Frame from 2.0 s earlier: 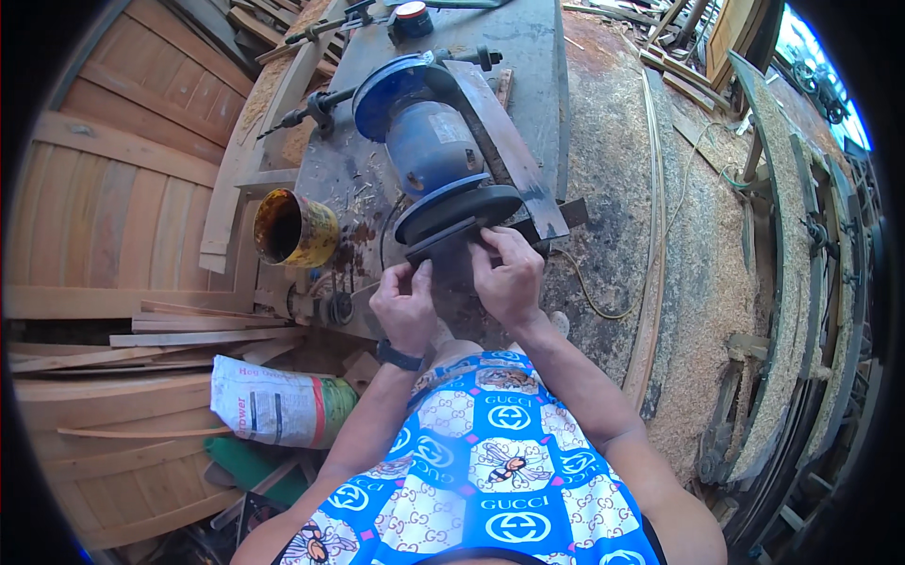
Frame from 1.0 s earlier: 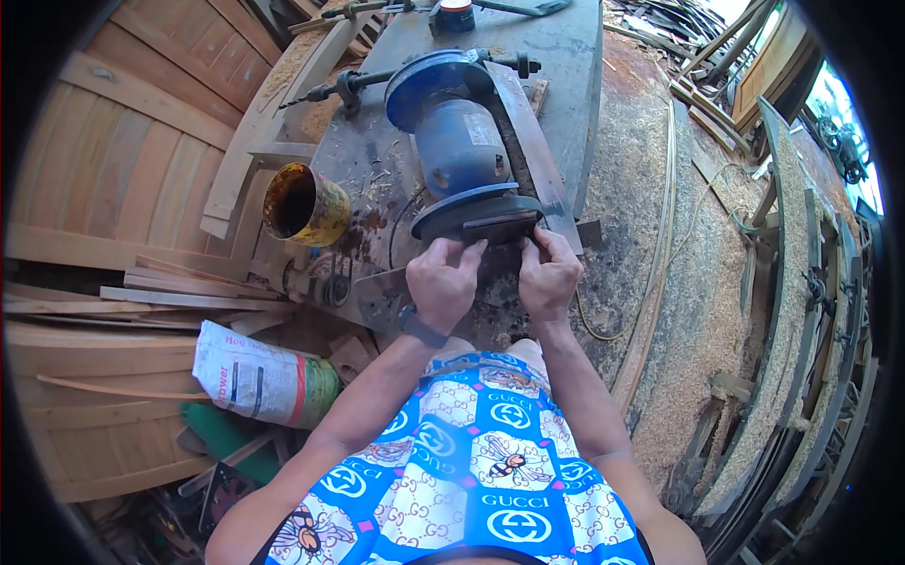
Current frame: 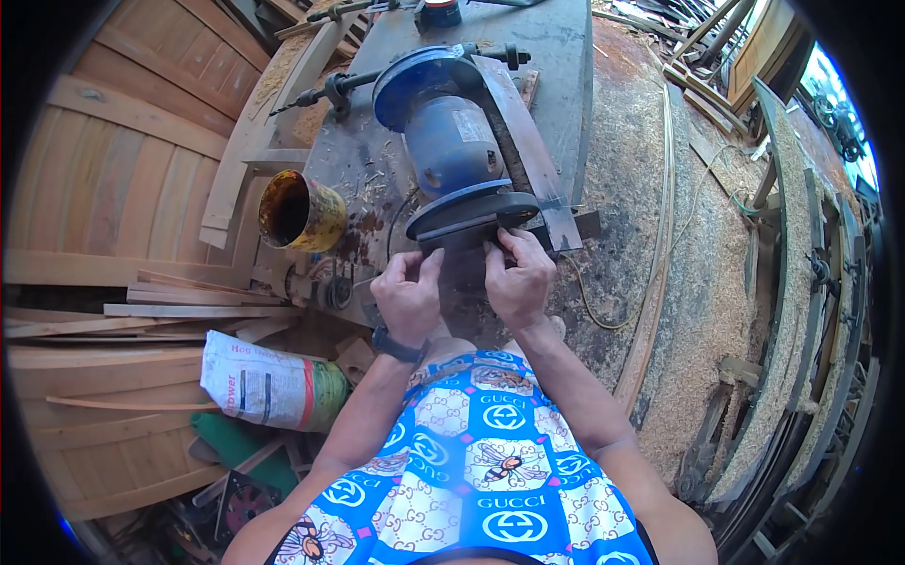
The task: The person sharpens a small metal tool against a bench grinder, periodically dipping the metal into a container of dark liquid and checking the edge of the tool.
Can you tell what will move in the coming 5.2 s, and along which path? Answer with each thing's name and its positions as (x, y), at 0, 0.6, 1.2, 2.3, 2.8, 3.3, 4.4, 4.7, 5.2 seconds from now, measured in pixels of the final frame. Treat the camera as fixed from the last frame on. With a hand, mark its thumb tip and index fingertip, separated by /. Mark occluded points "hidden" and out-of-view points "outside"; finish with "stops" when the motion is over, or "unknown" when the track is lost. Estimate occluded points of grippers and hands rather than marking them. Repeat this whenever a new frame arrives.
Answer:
metal planer blade holder: (460, 236) (449, 235) (437, 238) (407, 300) (356, 305) (330, 301) (292, 303) (297, 311) (300, 308)
left hand: (437, 250)/(425, 261) (425, 253)/(415, 261) (414, 256)/(405, 263) (383, 316)/(358, 309) (336, 322)/(316, 311) (313, 315)/(298, 303) (278, 281)/(291, 272) (288, 282)/(302, 278) (293, 278)/(309, 276)
right hand: (496, 244)/(500, 230) (486, 243)/(491, 232) (473, 246)/(479, 236) (443, 301)/(452, 295) (393, 312)/(396, 307) (358, 313)/(361, 305) (306, 339)/(299, 328) (311, 337)/(285, 316) (312, 339)/(280, 324)

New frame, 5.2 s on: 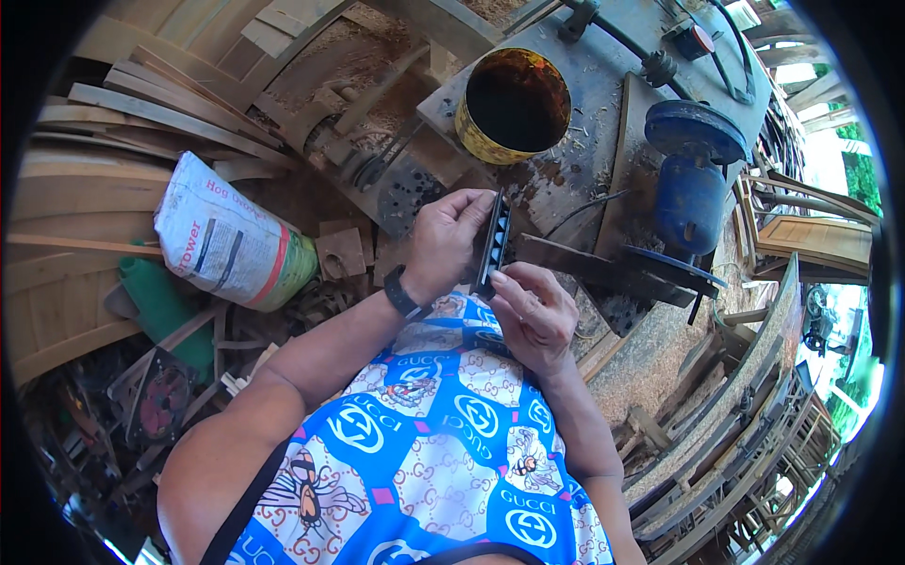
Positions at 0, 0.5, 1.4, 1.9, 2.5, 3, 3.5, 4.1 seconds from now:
metal planer blade holder: (492, 246) (493, 247) (490, 269) (488, 269) (491, 276) stops
left hand: (488, 194)/(501, 202) (492, 194)/(506, 206) (508, 220)/(520, 237) (505, 222)/(519, 235) (512, 234)/(514, 250) (510, 235)/(513, 253) (511, 231)/(519, 247) (508, 233)/(519, 248)
right hand: (492, 297)/(492, 272) (492, 296)/(493, 273) (501, 279)/(526, 228) (500, 282)/(525, 232) (506, 282)/(537, 218) (510, 280)/(527, 221) (511, 281)/(526, 224) (510, 282)/(516, 231)

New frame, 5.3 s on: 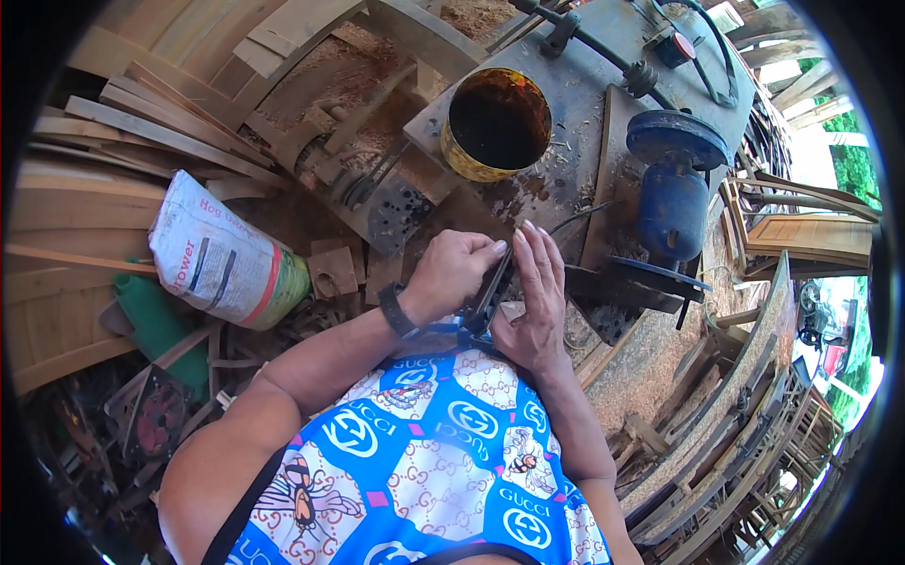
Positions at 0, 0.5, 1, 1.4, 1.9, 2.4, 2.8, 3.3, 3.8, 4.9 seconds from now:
metal planer blade holder: (489, 290) (489, 292) (492, 291) (484, 290) (484, 286) (497, 257) (507, 118) (509, 116) (512, 113) (513, 105)
left hand: (499, 244)/(496, 261) (500, 245)/(501, 259) (503, 246)/(504, 260) (497, 238)/(491, 263) (498, 235)/(492, 261) (504, 212)/(506, 231) (520, 93)/(510, 99) (482, 118)/(476, 120) (516, 99)/(529, 81) (496, 87)/(489, 75)
right hand: (503, 296)/(515, 237) (495, 295)/(519, 235) (495, 295)/(522, 232) (490, 311)/(485, 262) (488, 309)/(481, 268) (494, 297)/(503, 260) (508, 284)/(548, 240) (533, 279)/(564, 248) (523, 269)/(547, 235) (518, 255)/(541, 225)

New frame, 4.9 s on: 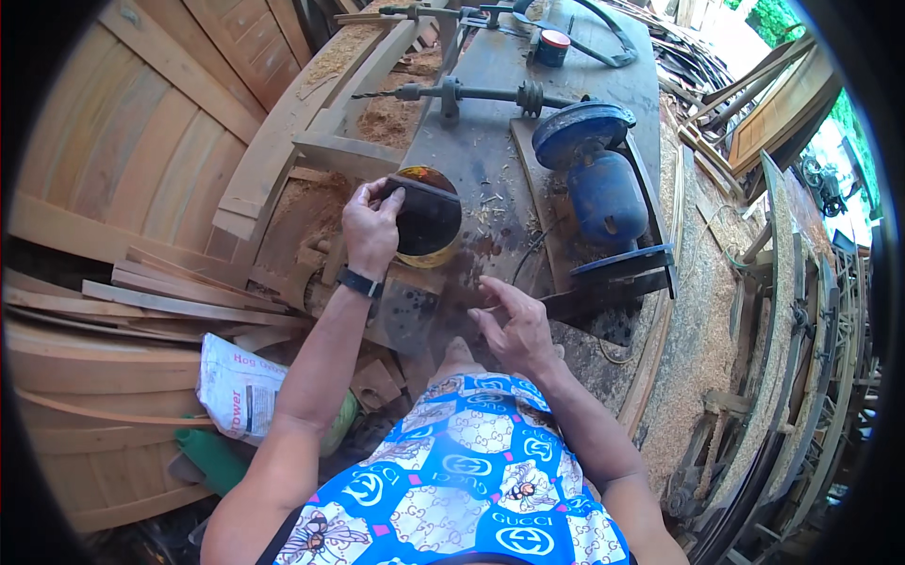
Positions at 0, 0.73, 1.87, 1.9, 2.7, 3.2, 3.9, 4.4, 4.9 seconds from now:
metal planer blade holder: (421, 195) (560, 331) (628, 286) (629, 285) (634, 272) (634, 271) (617, 271) (603, 273) (594, 276)
left hand: (400, 189)/(393, 181) (542, 337)/(527, 332) (613, 296)/(601, 295) (614, 295)/(602, 294) (623, 285)/(611, 284) (624, 283)/(612, 286) (600, 284)/(592, 286) (580, 288)/(570, 291) (574, 290)/(564, 295)
right hand: (474, 313)/(483, 281) (580, 343)/(593, 331) (645, 294)/(651, 279) (646, 293)/(651, 278) (648, 281)/(654, 270) (649, 279)/(655, 267) (639, 281)/(646, 271) (633, 285)/(640, 273) (625, 286)/(631, 275)

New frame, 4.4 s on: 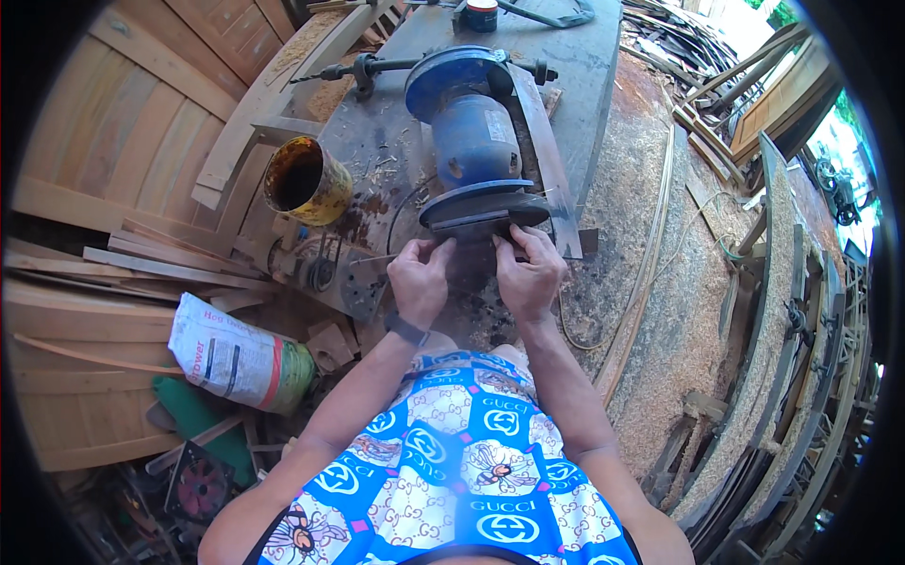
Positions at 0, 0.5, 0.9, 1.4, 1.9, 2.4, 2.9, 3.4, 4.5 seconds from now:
metal planer blade holder: (470, 226) (456, 228) (441, 233) (447, 232) (482, 226) (512, 223) (525, 221) (514, 222) (474, 224)
left hand: (446, 242)/(440, 246) (435, 243)/(432, 250) (422, 246)/(419, 253) (425, 245)/(422, 252) (458, 240)/(451, 248) (487, 236)/(480, 236) (501, 237)/(491, 236) (490, 235)/(482, 236) (453, 241)/(449, 252)
right hand: (504, 238)/(512, 225) (489, 239)/(496, 226) (474, 242)/(479, 231) (478, 240)/(483, 229) (513, 235)/(522, 222) (542, 232)/(551, 219) (550, 232)/(561, 221) (541, 233)/(552, 222) (507, 236)/(515, 223)

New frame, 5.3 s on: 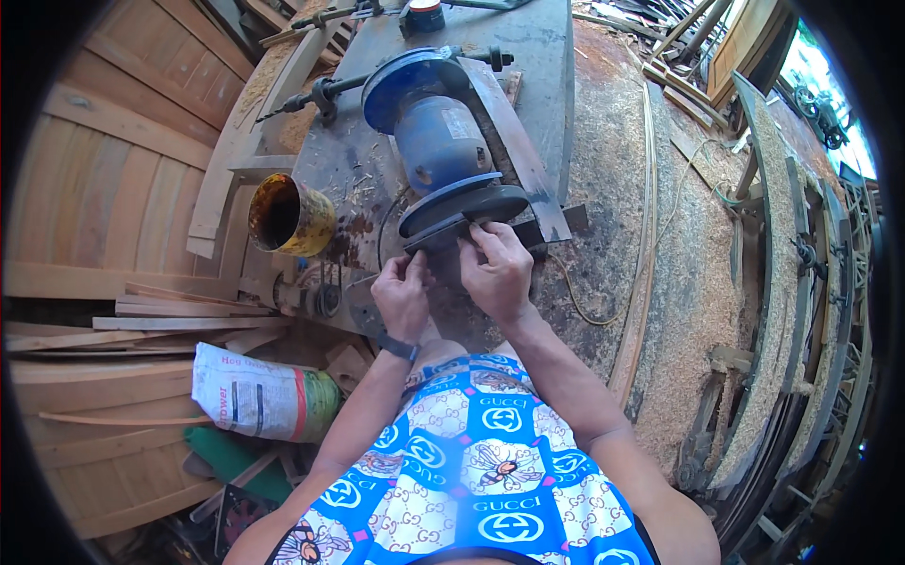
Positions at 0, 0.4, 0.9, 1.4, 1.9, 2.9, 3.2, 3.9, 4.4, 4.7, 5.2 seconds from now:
metal planer blade holder: (436, 233) (428, 236) (463, 221) (492, 217) (488, 217) (436, 231) (439, 231) (459, 223) (481, 218) stops
left hand: (419, 251)/(421, 262) (412, 253)/(414, 264) (443, 240)/(440, 251) (473, 233)/(462, 241) (468, 236)/(457, 244) (420, 250)/(419, 259) (420, 250)/(420, 259) (439, 243)/(433, 256) (459, 236)/(451, 243) stops
right hand: (468, 239)/(472, 225) (461, 241)/(465, 227) (498, 228)/(505, 212) (522, 221)/(530, 206) (518, 224)/(526, 210) (470, 239)/(475, 225) (472, 239)/(477, 225) (493, 232)/(499, 219) (513, 223)/(520, 212) stops

